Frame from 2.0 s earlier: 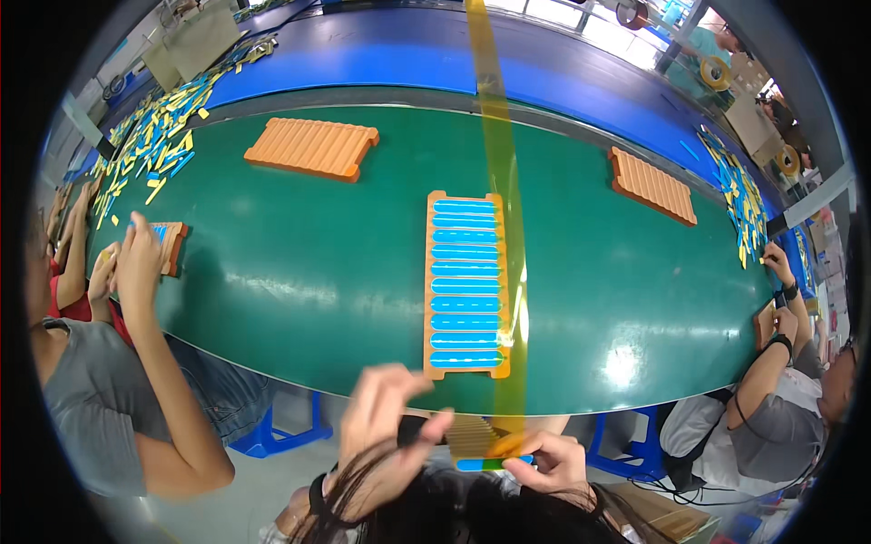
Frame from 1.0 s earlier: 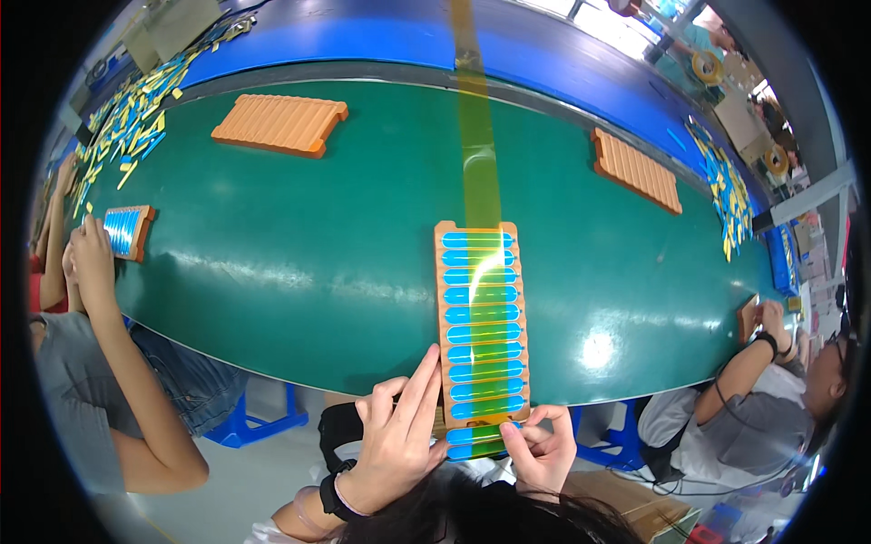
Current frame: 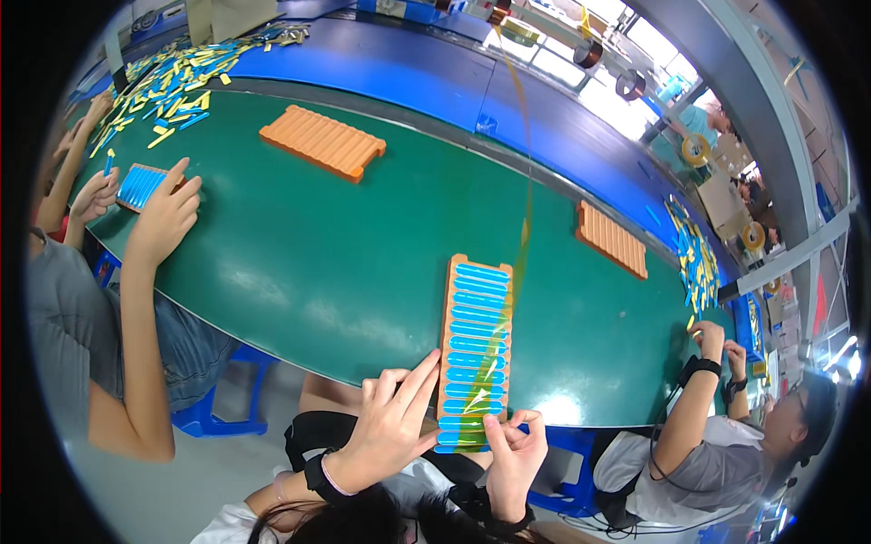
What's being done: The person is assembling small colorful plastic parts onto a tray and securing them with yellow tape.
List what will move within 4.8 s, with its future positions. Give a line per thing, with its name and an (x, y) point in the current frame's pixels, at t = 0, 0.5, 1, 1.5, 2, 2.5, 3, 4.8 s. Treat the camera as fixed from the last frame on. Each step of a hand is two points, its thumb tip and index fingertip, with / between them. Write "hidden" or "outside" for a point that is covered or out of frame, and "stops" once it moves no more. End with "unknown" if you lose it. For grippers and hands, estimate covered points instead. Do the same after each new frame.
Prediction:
orange grooved tray: (476, 340) (475, 337) (475, 337) (475, 337) (475, 337) (475, 337) (475, 337) (427, 310)
yellow tape strip with blue parts: (465, 435) (469, 446) (468, 444) (473, 424) (471, 409) (474, 360) (475, 357) (375, 321)
left hand: (436, 435)/(436, 365) (431, 443)/(431, 445) (432, 441)/(436, 434) (426, 445)/(436, 436) (414, 402)/(426, 390) (504, 171)/(502, 183) (501, 181)/(499, 186) (341, 276)/(371, 260)
right hand: (489, 417)/(513, 421) (487, 424)/(515, 426) (502, 425)/(519, 423) (483, 400)/(513, 382) (476, 403)/(511, 384) (461, 410)/(501, 388) (480, 313)/(505, 300) (400, 303)/(387, 232)

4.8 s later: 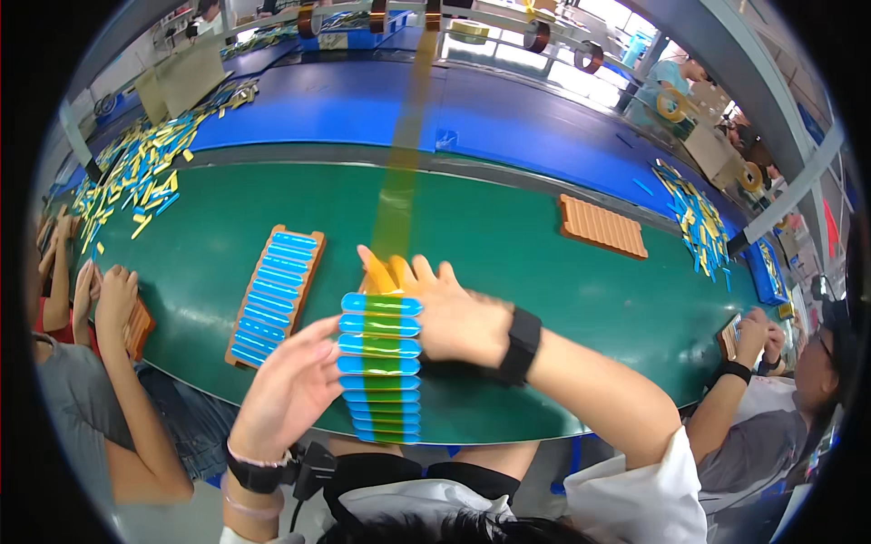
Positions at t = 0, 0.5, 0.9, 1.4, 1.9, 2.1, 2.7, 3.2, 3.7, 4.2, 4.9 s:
orange grooved tray: (425, 347) (524, 213) (603, 228) stops
orange grooved tray: (276, 298) (276, 298) (272, 303) (348, 321) (435, 334) (448, 331) (462, 376) (470, 366) stops
yellow tape strip with blue parts: (380, 364) (395, 370) (395, 370) (444, 356) (497, 384) (478, 457) (480, 478) (476, 473) (479, 474) (483, 451) (477, 408)
left hand: (324, 340)/(354, 315) (302, 401)/(220, 345) (291, 380)/(218, 324) (375, 399)/(291, 330) (430, 416)/(386, 352) (423, 411)/(404, 363) (443, 477)/(426, 425) (439, 468)/(431, 413) (442, 472)/(439, 480) (441, 469)/(437, 471) (405, 428)/(420, 413)
right hand: (400, 342)/(373, 276) (535, 234)/(517, 188) (434, 288)/(462, 276) (475, 296)/(460, 304) (523, 340)/(517, 347) (488, 463)/(490, 459) (492, 466)/(507, 447) (492, 453)/(521, 443) (490, 453)/(523, 443) (505, 432)/(529, 412) (470, 440)/(513, 409)

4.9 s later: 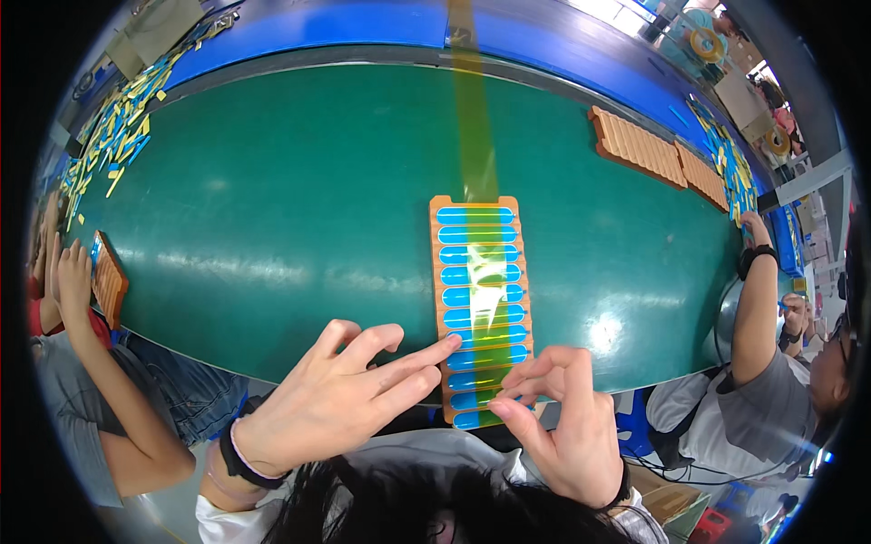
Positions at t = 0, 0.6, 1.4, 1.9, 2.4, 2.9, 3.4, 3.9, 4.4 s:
orange grooved tray: (482, 306) (482, 306) (482, 306) (482, 306) (395, 235) (258, 94) (251, 88) stops
orange grooved tray: (758, 301) (758, 301) (758, 301) (758, 301) (758, 301) (758, 301) (758, 301) (758, 301) (651, 299)
yellow tape strip with blue parts: (487, 356) (482, 312) (492, 316) (574, 299) (518, 319) (518, 319) (511, 311) (383, 311) (383, 312)
left hand: (398, 391)/(416, 372) (472, 58)/(483, 73) (477, 59)/(492, 82) (402, 69)/(419, 34) (365, 238)/(411, 203) (221, 122)/(246, 68) (528, 237)/(494, 216) (378, 211)/(397, 203) (382, 216)/(400, 207)
right hand: (481, 409)/(537, 368) (456, 411)/(514, 360) (530, 134)/(545, 113) (712, 250)/(638, 239) (629, 305)/(618, 252) (603, 357)/(616, 292) (536, 411)/(556, 365) (644, 370)/(704, 347) (658, 371)/(709, 343)

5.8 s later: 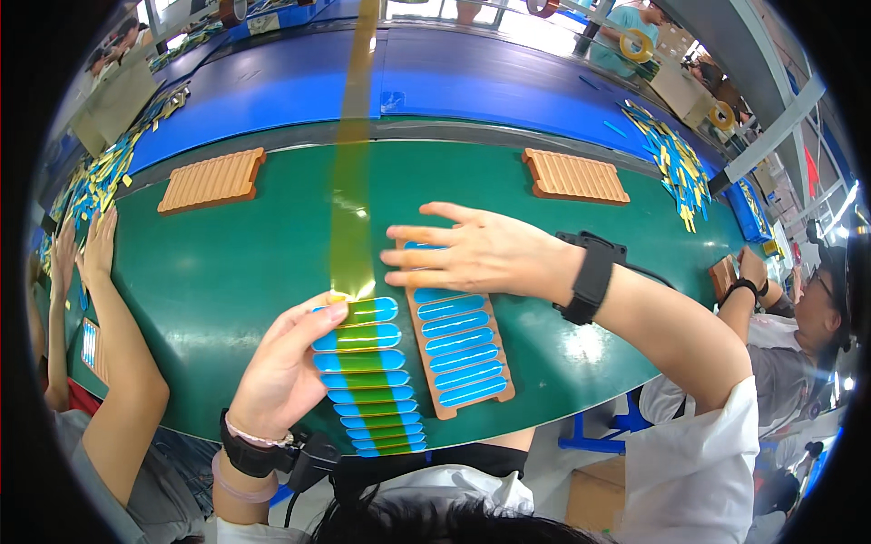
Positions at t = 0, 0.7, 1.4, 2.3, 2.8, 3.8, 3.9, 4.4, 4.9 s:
orange grooved tray: (455, 326) (444, 323) (444, 326) (456, 372) stops
yellow tape strip with blue parts: (365, 374) (469, 440) (486, 457) (476, 469) (478, 462) (480, 438) (472, 429) (467, 401) (467, 388)
left hand: (338, 307)/(363, 296) (468, 467)/(454, 463) (443, 418)/(409, 386) (441, 475)/(420, 418) (443, 466)/(451, 463) (438, 472)/(438, 473) (433, 475)/(436, 471) (397, 453)/(411, 443) (375, 448)/(444, 404)
right hand: (439, 281)/(402, 277) (489, 457)/(490, 447) (497, 473)/(497, 458) (501, 451)/(527, 438) (500, 446)/(530, 435) (517, 422)/(549, 399) (494, 435)/(527, 409) (481, 447)/(514, 418) (481, 450)/(513, 418)

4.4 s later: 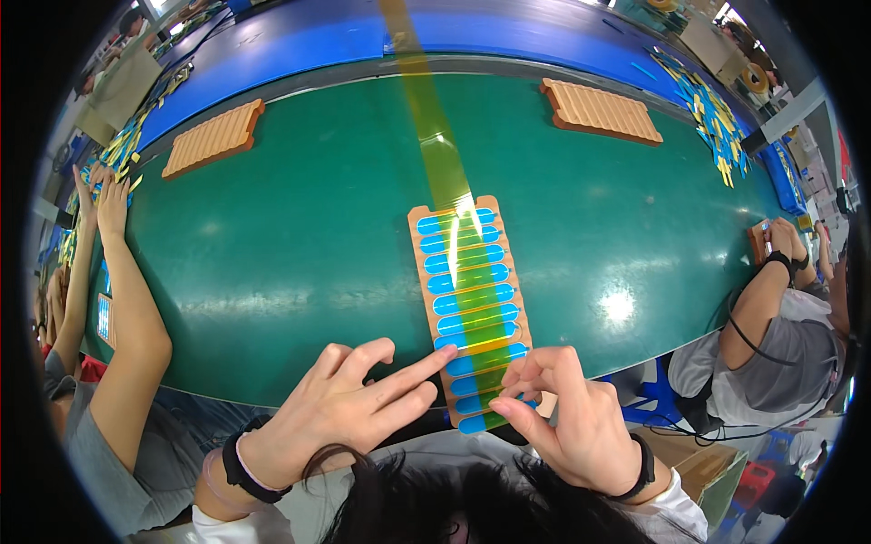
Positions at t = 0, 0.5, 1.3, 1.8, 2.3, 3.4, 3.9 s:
orange grooved tray: (471, 307) (471, 307) (471, 307) (471, 307) (471, 307) (482, 125) (581, 112)
yellow tape strip with blue parts: (485, 354) (485, 337) (478, 311) (475, 319) (489, 314) (349, 317) (403, 320)
left hand: (397, 407)/(414, 397) (374, 400)/(452, 352) (420, 61)/(427, 76) (432, 69)/(435, 78) (421, 110)/(422, 87) (301, 221)/(353, 232) (385, 254)/(420, 246)
right hand: (491, 407)/(532, 374) (490, 411)/(530, 374) (474, 419)/(514, 372) (453, 236)/(478, 208) (563, 179)/(560, 141) (422, 169)/(395, 98) (552, 118)/(532, 88)

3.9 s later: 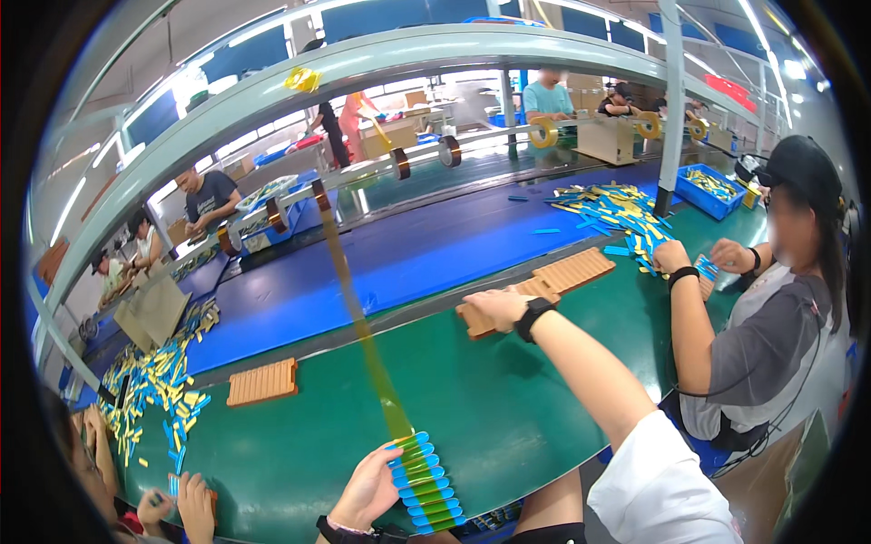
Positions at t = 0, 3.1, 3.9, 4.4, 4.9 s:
yellow tape strip with blue parts: (423, 481) (438, 488) (438, 488) (438, 488) (417, 509)
left hand: (402, 447)/(422, 438) outside (401, 512)/(404, 507) (186, 528)/(189, 520) outside/(458, 530)
right hand: (492, 319)/(472, 303) (571, 543)/outside (560, 452)/(557, 448) (617, 412)/(614, 407) (535, 522)/(535, 525)

